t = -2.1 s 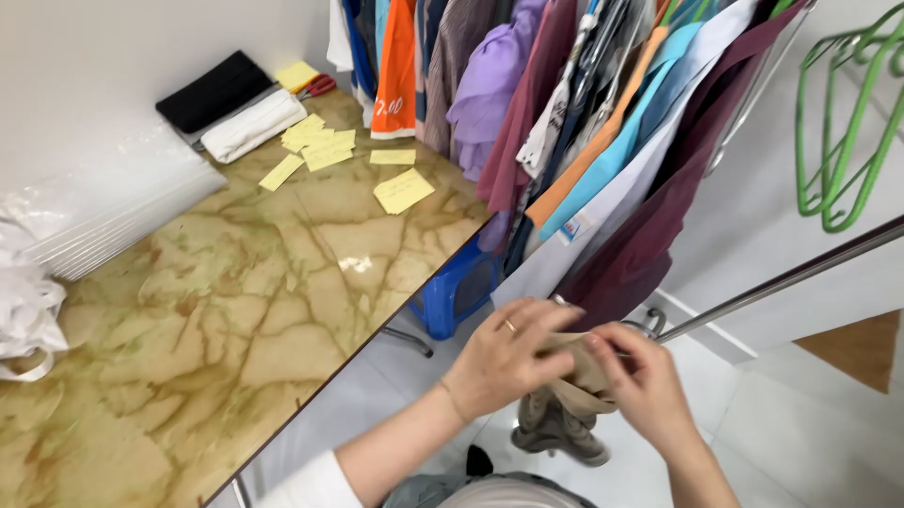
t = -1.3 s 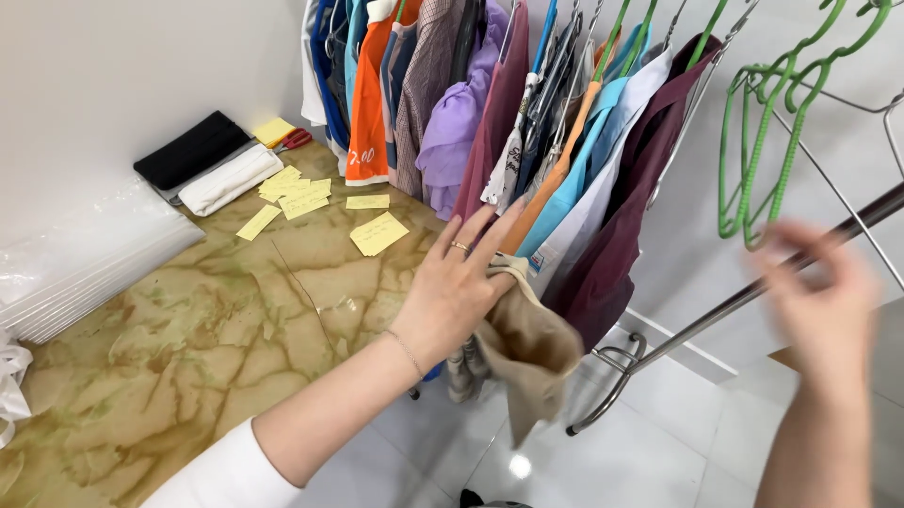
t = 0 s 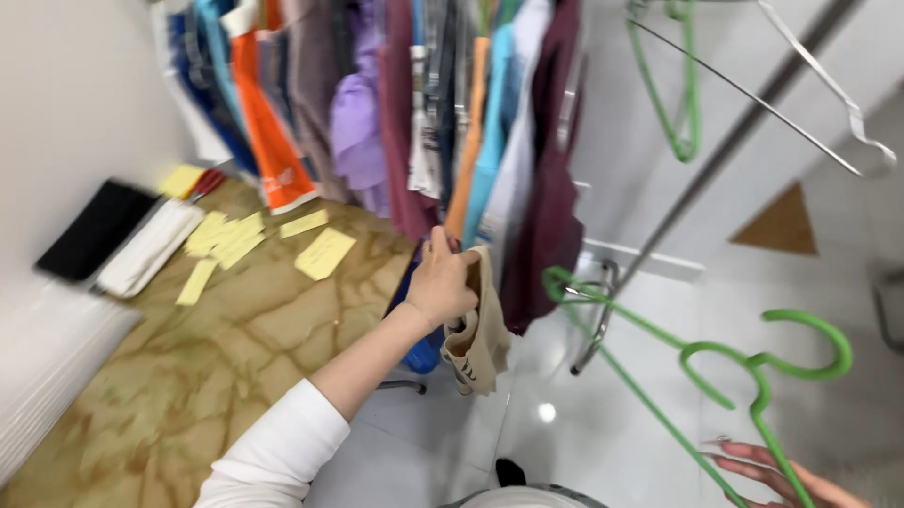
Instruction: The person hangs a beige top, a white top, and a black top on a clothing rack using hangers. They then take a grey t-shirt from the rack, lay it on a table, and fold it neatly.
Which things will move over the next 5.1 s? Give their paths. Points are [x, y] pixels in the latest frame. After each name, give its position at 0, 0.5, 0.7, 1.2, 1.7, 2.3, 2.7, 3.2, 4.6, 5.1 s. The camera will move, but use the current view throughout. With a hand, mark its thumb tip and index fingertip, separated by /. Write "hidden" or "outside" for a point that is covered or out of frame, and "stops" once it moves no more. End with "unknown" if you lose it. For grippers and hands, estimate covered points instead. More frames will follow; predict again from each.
beige printed top: [477, 327] [531, 295] [536, 290] [588, 376] [530, 369] [547, 346] [569, 374] [679, 364] [616, 77] [607, 140]
green plastic hanger: [706, 388] [644, 403] [668, 404] [772, 390] [768, 312] [616, 303] [665, 311] [821, 346] [661, 65] [667, 49]
left hand: [460, 288]/[475, 265] [585, 355]/[603, 317] [588, 364]/[618, 325] [593, 319]/[558, 305] [568, 296]/[526, 276] [476, 309]/[446, 296] [512, 308]/[506, 298] [593, 207]/[571, 190] [572, 174]/[579, 112] [559, 257]/[564, 221]
right hand: [777, 475]/[724, 446] [634, 468]/[620, 416] [643, 470]/[625, 422] outside/[776, 433] [628, 387]/[609, 376] [693, 346]/[722, 341] [707, 358]/[695, 351] [856, 428]/[855, 422] [621, 126]/[629, 92] [591, 298]/[585, 289]

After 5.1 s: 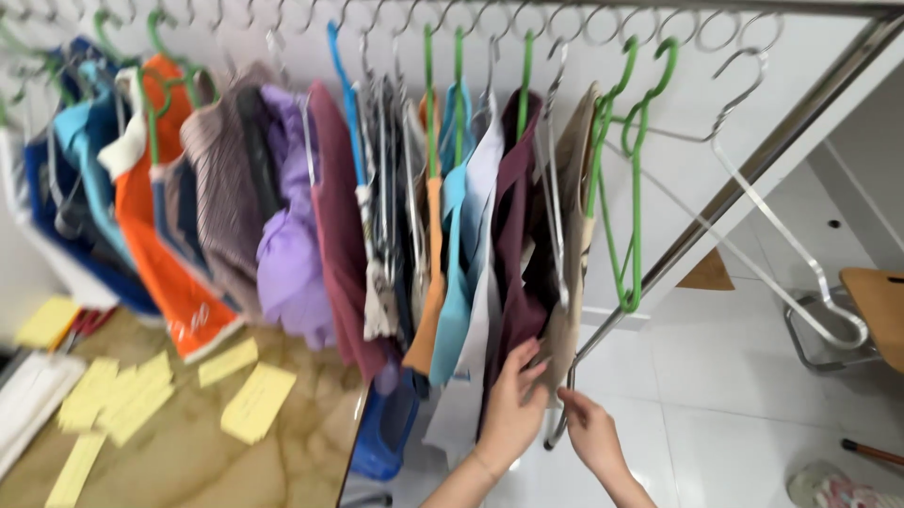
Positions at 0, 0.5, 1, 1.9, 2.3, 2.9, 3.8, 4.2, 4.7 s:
beige printed top: [568, 254] [568, 318] stops
white top: [31, 402] [31, 402] [31, 402] [31, 402] [29, 417] outside outside outside outside
left hand: [539, 388]/[536, 343] outside outside outside outside outside outside outside outside
right hand: [569, 405]/[559, 392] [467, 494]/[456, 490] outside [67, 438]/[86, 427] [19, 416]/[62, 432] [20, 407]/[44, 403] outside outside outside

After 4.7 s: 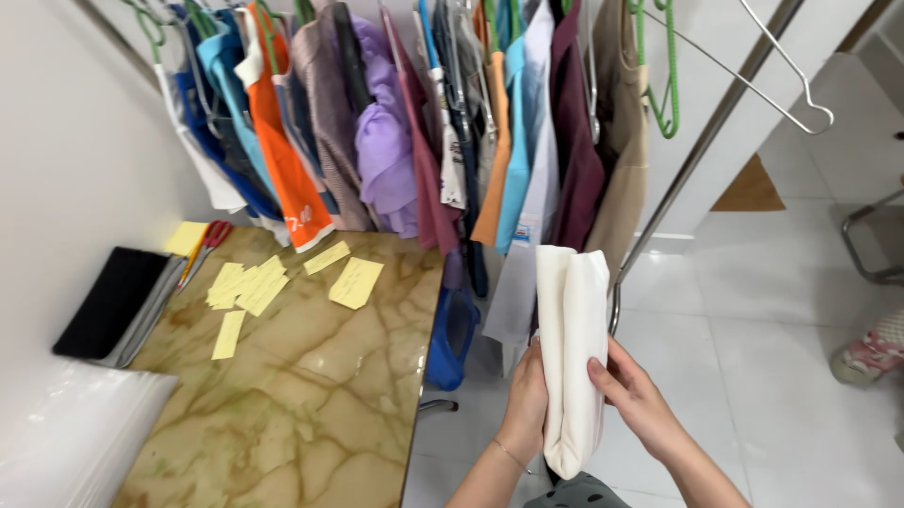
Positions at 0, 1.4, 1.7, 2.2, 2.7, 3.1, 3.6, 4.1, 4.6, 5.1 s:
white top: [572, 356] [667, 297] [654, 289] [632, 282] [613, 313] [579, 350] [665, 354] [697, 323] [661, 307] [679, 311]
left hand: [536, 335]/[568, 348] [543, 262]/[540, 298] [545, 261]/[500, 257] [621, 292]/[595, 269] [629, 297]/[641, 296] [539, 375]/[532, 339] [610, 324]/[582, 253] [623, 272]/[623, 250] [625, 304]/[631, 276] [611, 309]/[604, 267]
right hand: [591, 360]/[579, 325] [806, 284]/[815, 303] [783, 273]/[780, 271] [659, 316]/[655, 299] [621, 303]/[608, 316] [619, 304]/[607, 297] [655, 317]/[615, 298] [767, 293]/[795, 240] [653, 301]/[642, 297] [666, 247]/[649, 243]

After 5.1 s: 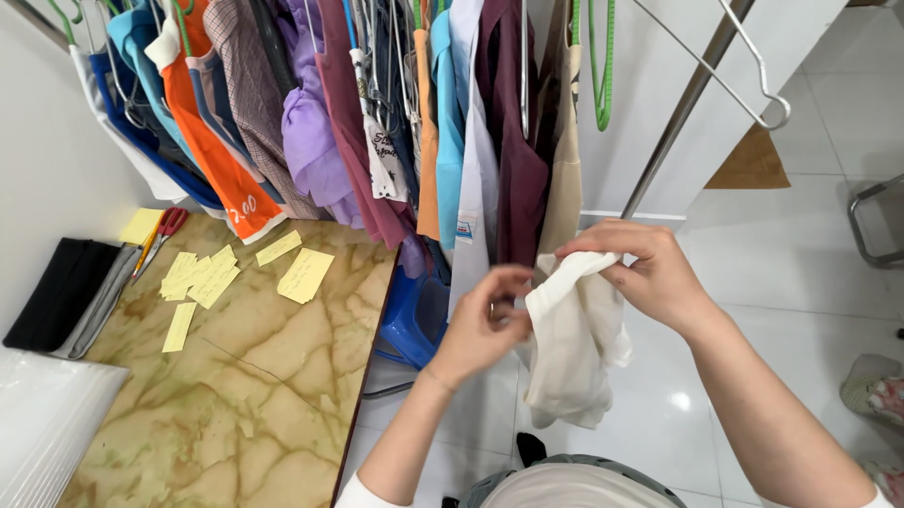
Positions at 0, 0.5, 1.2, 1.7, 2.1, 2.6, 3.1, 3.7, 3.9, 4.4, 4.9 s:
white top: [572, 339] [564, 355] [530, 311] [565, 310] [519, 288] [456, 299] [489, 330] [502, 290] [498, 320] [521, 318] [485, 303]
silver wire hanger: [524, 68] [524, 68] [524, 68] [524, 68] [524, 68] outside [706, 352] [614, 407] [638, 420] hidden hidden
left hand: [528, 322]/[526, 274] [564, 264]/[542, 278] [478, 241]/[493, 231] [455, 258]/[465, 228] [436, 216]/[449, 188] [438, 234]/[453, 221] [459, 260]/[465, 244] [590, 350]/[593, 351] [599, 348]/[581, 347] [554, 199]/[504, 194] [469, 195]/[432, 170]
right hand: [583, 258]/[561, 256] [612, 273]/[642, 245] [600, 267]/[604, 268] [598, 259]/[616, 254] [510, 42]/[554, 5] [567, 84]/[556, 51] [759, 429]/[732, 383] [624, 439]/[616, 387] [655, 446]/[639, 391] [784, 309]/[649, 284] [615, 291]/[623, 280]

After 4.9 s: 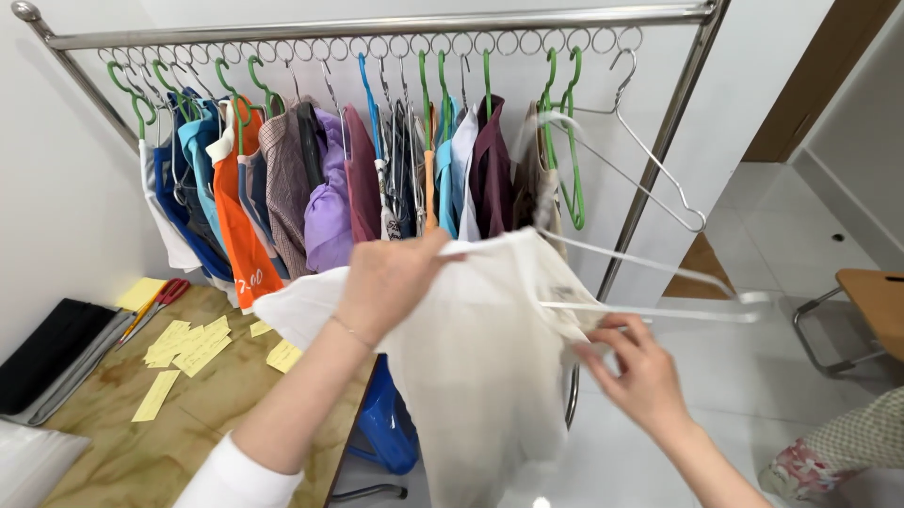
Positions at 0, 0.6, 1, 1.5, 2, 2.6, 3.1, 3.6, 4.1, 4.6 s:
white top: [473, 353] [433, 333] [472, 372] [475, 382] [605, 398] [600, 378] [555, 255] [534, 186] [539, 180] [532, 212]
silver wire hanger: [579, 268] [527, 266] [431, 282] [522, 309] [709, 330] [627, 329] [529, 126] [527, 99] [524, 109] [524, 109]
left hand: [465, 257]/[438, 239] [394, 262]/[382, 265] [304, 283]/[327, 293] [414, 298]/[423, 309] [489, 329]/[467, 310] [547, 305]/[550, 300] [538, 221]/[536, 210] [525, 218]/[533, 217] [538, 263]/[543, 251] [513, 357]/[526, 347]
right hand: [581, 351]/[587, 342] [519, 362]/[520, 341] [637, 330]/[643, 330] [590, 357]/[590, 338] [746, 367]/[728, 351] [644, 401]/[633, 398] [541, 195]/[534, 185] [536, 145]/[536, 133] [542, 234]/[543, 217] [538, 353]/[533, 354]

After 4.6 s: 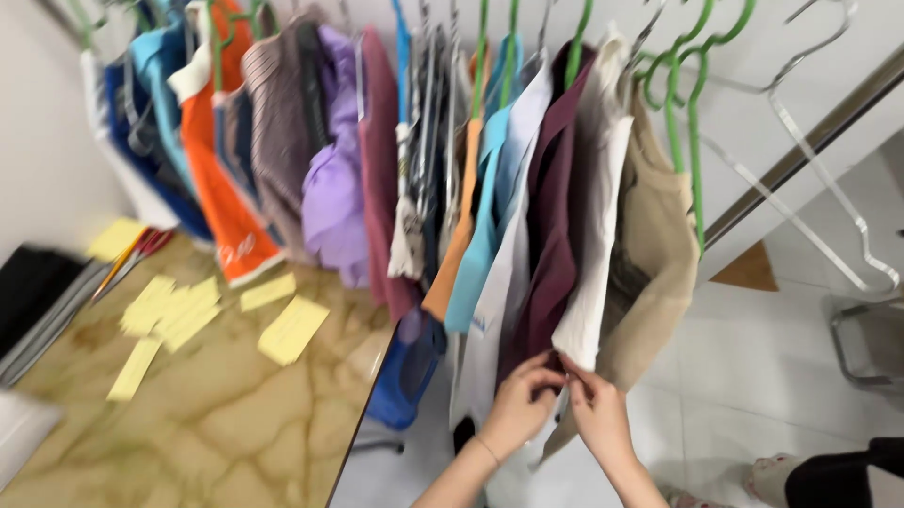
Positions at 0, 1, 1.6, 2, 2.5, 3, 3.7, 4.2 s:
white top: [596, 212] hidden hidden hidden hidden hidden [604, 236] [604, 236]
black top: [31, 289] [31, 289] [31, 289] [47, 304] [27, 299] [33, 410] outside outside
left hand: [546, 392]/[563, 382] outside outside outside outside [31, 507]/[3, 500] outside outside/[532, 478]
right hand: [574, 384]/[567, 382] [271, 434]/[266, 431] [112, 341]/[110, 335] [84, 313]/[22, 306] [61, 302]/[25, 292] [92, 352]/[69, 326] outside/[469, 476] outside/[655, 451]

